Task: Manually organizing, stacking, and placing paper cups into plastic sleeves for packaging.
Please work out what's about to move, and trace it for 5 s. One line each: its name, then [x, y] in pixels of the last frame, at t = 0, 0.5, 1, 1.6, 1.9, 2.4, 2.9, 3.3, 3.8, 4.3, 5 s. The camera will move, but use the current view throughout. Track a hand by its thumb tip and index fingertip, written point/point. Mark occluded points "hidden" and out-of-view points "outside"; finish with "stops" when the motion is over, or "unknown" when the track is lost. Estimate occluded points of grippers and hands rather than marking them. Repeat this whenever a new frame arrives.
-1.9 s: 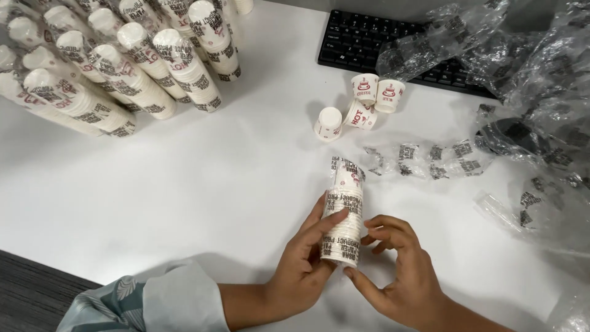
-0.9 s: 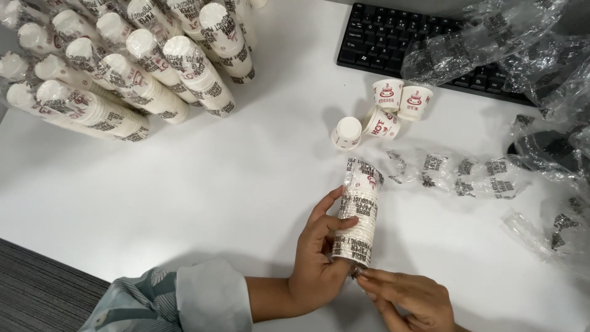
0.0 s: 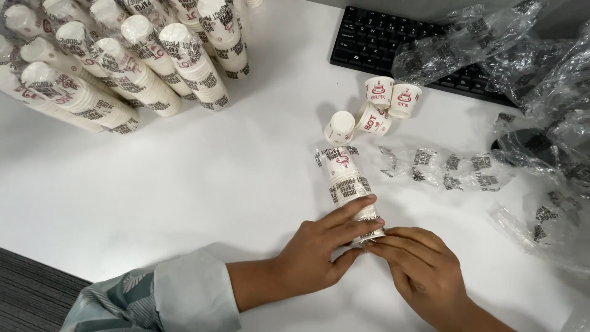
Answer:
stack of paper cups in plastic sleeve: [351, 194] [362, 214] [359, 219] [379, 228] [380, 234] [353, 236] [269, 197] [214, 89] [133, 89] stops
white paper cup with red print: [404, 100] [404, 100] [404, 100] [404, 100] [404, 100] [404, 100] [404, 100] [404, 100] [404, 100] [404, 100] [451, 71]
white paper cup with red print: [373, 120] [373, 120] [373, 120] [373, 120] [373, 120] [373, 120] [373, 120] [373, 120] [373, 120] [373, 120] [414, 108]
white paper cup with red print: [379, 91] [379, 91] [379, 91] [379, 91] [379, 91] [379, 91] [379, 91] [379, 91] [379, 91] [379, 91] [423, 76]
white paper cup with red print: [339, 128] [339, 128] [339, 128] [339, 128] [339, 128] [339, 128] [339, 128] [339, 128] [339, 128] [339, 128] [382, 123]
left hand: [361, 257]/[380, 222] [375, 274]/[389, 252] [360, 260]/[364, 253] [343, 262]/[343, 226] [336, 209]/[336, 180] [356, 254]/[358, 208] [271, 219]/[268, 173] [226, 121]/[199, 120] [163, 134]/[147, 151] [338, 119]/[317, 69] [389, 105]/[395, 76]
right hand: [384, 251]/[374, 242] [385, 253]/[392, 235] [377, 276]/[379, 248] [401, 259]/[422, 248] [404, 255]/[421, 245] [378, 271]/[389, 258] [285, 217]/[289, 201] [240, 152]/[239, 120] [259, 250]/[232, 201] [389, 176]/[392, 138] [396, 133]/[432, 69]

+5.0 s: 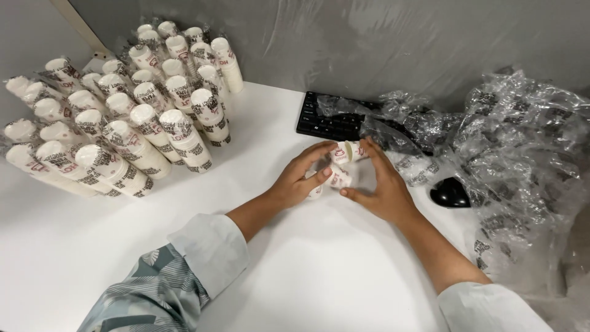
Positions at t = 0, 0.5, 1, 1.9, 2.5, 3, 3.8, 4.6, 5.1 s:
white paper cup with red print: [356, 150] [357, 177] [352, 243] [357, 294] [345, 316] [343, 318] [336, 295] [329, 302] [332, 306]
white paper cup with red print: [338, 177] [343, 198] [323, 257] [330, 265] [334, 270] [334, 270] [334, 270] [334, 270] [365, 242]
white paper cup with red print: [341, 152] [333, 174] [338, 220] [323, 242] stops
white paper cup with red print: [315, 189] [320, 188] [316, 230] [310, 243] stops
left hand: [330, 170]/[334, 147] [336, 172]/[337, 156] [330, 273]/[337, 216] [336, 321]/[342, 290] [337, 326]/[339, 296] [331, 307]/[339, 290] [331, 300]/[334, 275] [325, 318]/[333, 283] [330, 303]/[330, 277]
right hand: [341, 194]/[363, 141] [346, 211]/[353, 162] [351, 262]/[363, 213] [353, 312]/[362, 272] outside/[363, 287] [340, 331]/[351, 294] [343, 314]/[344, 273] [343, 325]/[364, 280] [369, 259]/[382, 234]

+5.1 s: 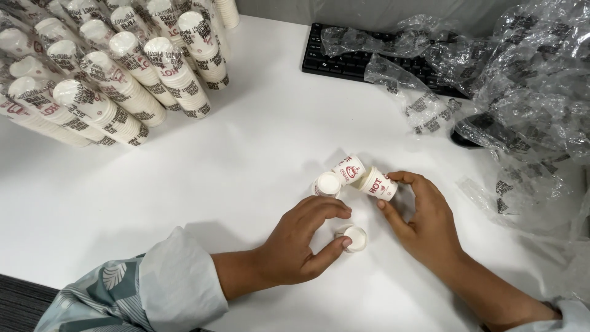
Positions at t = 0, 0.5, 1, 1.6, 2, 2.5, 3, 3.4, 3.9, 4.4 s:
white paper cup with red print: [379, 184] [365, 225] [413, 206] [397, 211] [381, 225] [378, 231] [360, 239] [359, 238] [352, 241] [352, 241]
white paper cup with red print: hidden [348, 225] [308, 165] stops
left hand: [347, 241]/[346, 216] [356, 247]/[353, 210] [307, 184]/[288, 158] [296, 178]/[286, 148] [352, 258]/[359, 241] [351, 261]/[364, 237] [345, 243]/[351, 230] [343, 248]/[354, 234] [327, 237]/[343, 229] [333, 223]/[336, 205]
right hand: [382, 203]/[394, 178] [372, 239]/[377, 208] [428, 214]/[420, 182] [419, 211]/[404, 179] [403, 224]/[386, 199] [376, 251]/[377, 207] [370, 255]/[366, 226] [369, 254]/[364, 226] [369, 255]/[375, 215] [382, 232]/[371, 192]

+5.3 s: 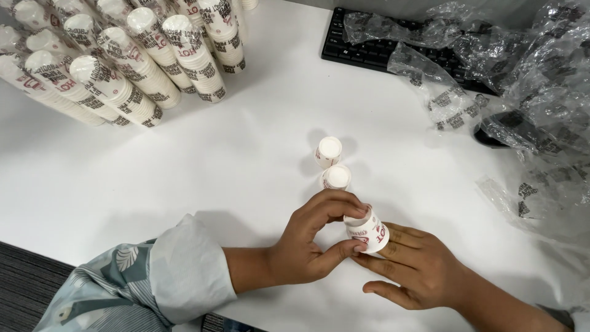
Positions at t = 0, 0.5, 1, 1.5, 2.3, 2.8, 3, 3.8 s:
white paper cup with red print: [367, 231] [367, 235] [371, 235] [372, 234] [377, 240] stops
white paper cup with red print: [336, 178] [336, 178] [336, 178] [336, 178] [336, 178] [359, 198] [360, 196] [368, 193]
left hand: [362, 245]/[362, 214] [364, 254]/[372, 230] [363, 242]/[370, 227] [364, 244]/[375, 232] [345, 222]/[352, 208] [344, 209]/[345, 173] [356, 217]/[352, 175] [356, 213]/[353, 166]
right hand: [360, 286]/[356, 254] [382, 255]/[393, 221] [381, 250]/[387, 233] [382, 248]/[386, 230] [401, 240]/[391, 204] [398, 262]/[353, 211] [403, 249]/[351, 211] [425, 257]/[363, 206]

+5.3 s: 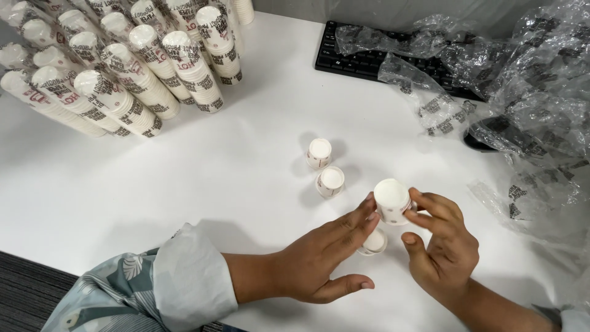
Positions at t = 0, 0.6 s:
white paper cup with red print: [393, 201] [378, 228]
left hand: [370, 286]/[377, 213] [365, 254]/[372, 214]
right hand: [400, 231]/[411, 212] [390, 238]/[391, 212]

